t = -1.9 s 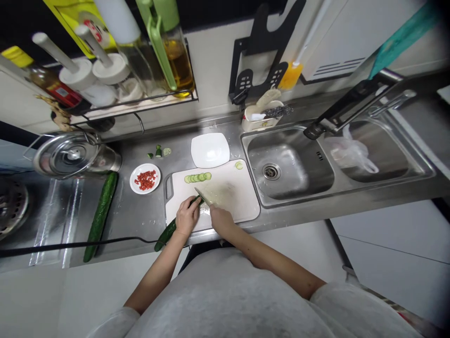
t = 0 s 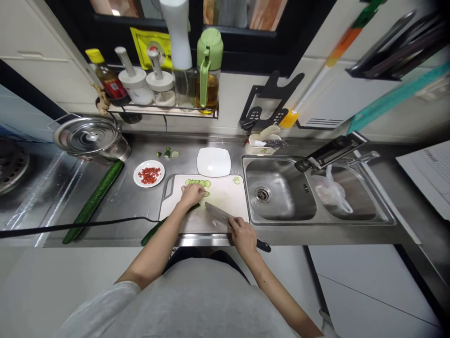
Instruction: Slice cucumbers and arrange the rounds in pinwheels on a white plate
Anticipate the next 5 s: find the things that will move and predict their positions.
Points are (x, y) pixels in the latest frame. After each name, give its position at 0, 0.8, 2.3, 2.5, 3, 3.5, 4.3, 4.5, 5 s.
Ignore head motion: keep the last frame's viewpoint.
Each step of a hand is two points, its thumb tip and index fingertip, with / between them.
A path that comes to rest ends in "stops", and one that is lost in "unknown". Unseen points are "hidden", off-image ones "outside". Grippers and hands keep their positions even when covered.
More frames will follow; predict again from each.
kitchen knife: (227, 219) (232, 208) (228, 203) (228, 203) (230, 203) (237, 206) (217, 213) (211, 216) (205, 217)
partly sliced cucumber: (167, 222) (171, 220) (164, 192) stops
cucumber slice: (206, 194) (209, 184) (209, 184) (209, 184) (209, 184) (210, 184) (193, 204) stops
left hand: (204, 191)/(205, 193) (198, 199)/(196, 191) (173, 185)/(170, 175) (174, 186)/(170, 175) (187, 184)/(184, 175) (210, 184)/(211, 183) (189, 205)/(191, 202) (186, 203)/(189, 200) (185, 203)/(188, 202)
right hand: (233, 226)/(229, 217) (237, 217)/(235, 212) (232, 211)/(231, 209) (232, 211)/(231, 209) (235, 211)/(233, 210) (242, 214)/(238, 212) (224, 220)/(224, 220) (218, 223)/(218, 223) (214, 224)/(212, 224)

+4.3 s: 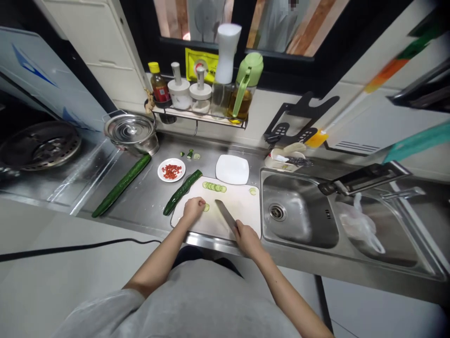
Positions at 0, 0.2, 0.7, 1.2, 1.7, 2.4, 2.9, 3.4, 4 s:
kitchen knife: (229, 220) (223, 221) (217, 221) (215, 219) (216, 222) (221, 228) (225, 230) (230, 227) (243, 226)
cucumber slice: (206, 207) (205, 207) (204, 208) (204, 208) (206, 207) (207, 208) (201, 206) (195, 203) (194, 204)
left hand: (202, 206)/(205, 204) (200, 204)/(203, 202) (199, 204)/(201, 204) (201, 204)/(203, 204) (201, 204)/(204, 203) (202, 206)/(204, 204) (196, 204)/(198, 203) (192, 201)/(194, 200) (223, 187)/(224, 185)
right hand: (235, 228)/(235, 228) (229, 230)/(229, 230) (225, 230)/(223, 229) (226, 230)/(222, 229) (226, 233)/(221, 228) (233, 244)/(228, 237) (233, 241)/(231, 239) (236, 237)/(236, 236) (247, 236)/(247, 232)

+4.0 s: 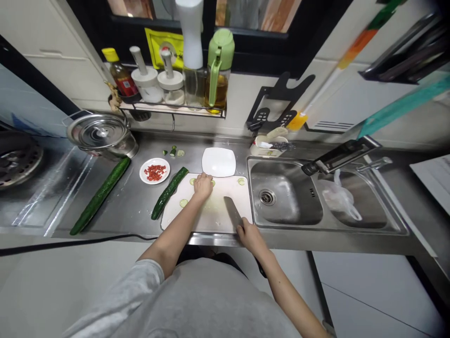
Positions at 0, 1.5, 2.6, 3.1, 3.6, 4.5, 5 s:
kitchen knife: (235, 217) (212, 218) (209, 217) (210, 219) (216, 226) (222, 220) (222, 220)
cucumber slice: (212, 183) (198, 205) (199, 205) (200, 205) (200, 205) (186, 207) (185, 202)
left hand: (211, 181)/(212, 179) (194, 202)/(194, 199) (194, 201)/(195, 199) (193, 201)/(195, 198) (195, 203)/(196, 201) (183, 208)/(184, 205) (180, 201)/(181, 198)
right hand: (240, 226)/(240, 222) (221, 228)/(219, 225) (218, 228)/(214, 223) (221, 232)/(216, 226) (226, 238)/(223, 231) (228, 229)/(228, 228) (228, 228)/(228, 227)

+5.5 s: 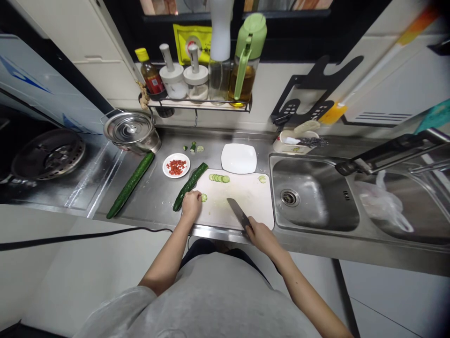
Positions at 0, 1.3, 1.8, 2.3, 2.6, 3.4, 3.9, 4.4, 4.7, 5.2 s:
kitchen knife: (241, 217) (252, 215) (249, 214) (241, 215) (240, 216) (234, 214) (232, 213) (232, 214) (233, 215) (237, 220)
cucumber slice: (226, 179) (227, 180) (225, 192) (220, 202) stops
left hand: (199, 196)/(201, 197) (226, 179)/(227, 179) (222, 189)/(223, 189) (218, 197)/(218, 198) stops
right hand: (248, 226)/(247, 224) (258, 225)/(257, 224) (255, 224)/(254, 223) (248, 226)/(248, 224) (247, 227)/(246, 225) (241, 224)/(238, 221) (242, 226)/(238, 221) (242, 227)/(237, 220) (243, 230)/(239, 224) (247, 234)/(244, 229)

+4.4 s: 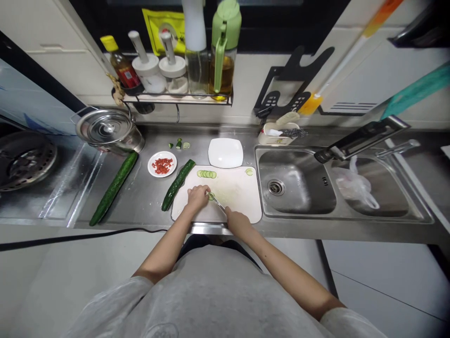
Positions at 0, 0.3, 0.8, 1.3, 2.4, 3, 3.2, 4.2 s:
kitchen knife: (221, 207) (222, 209) (226, 213) (232, 215) (233, 212) (236, 207) stops
cucumber slice: (211, 196) (212, 196) (212, 197) (212, 204) (192, 194) (191, 194) (190, 194) hidden
cucumber slice: (213, 175) (213, 175) (213, 175) (213, 175) (213, 175) (213, 175) (213, 175) (210, 188)
left hand: (206, 196)/(209, 192) (206, 196)/(209, 192) (207, 195)/(210, 195) (208, 202)/(211, 202) (188, 192)/(191, 193) (199, 183)/(199, 179) (209, 176)/(210, 171) (207, 187)/(208, 185)
right hand: (232, 219)/(226, 214) (233, 222)/(228, 217) (237, 226)/(234, 221) (240, 224)/(237, 219) (240, 220)/(237, 215) (242, 216)/(241, 213) (245, 216)/(244, 212) (245, 217)/(244, 215)

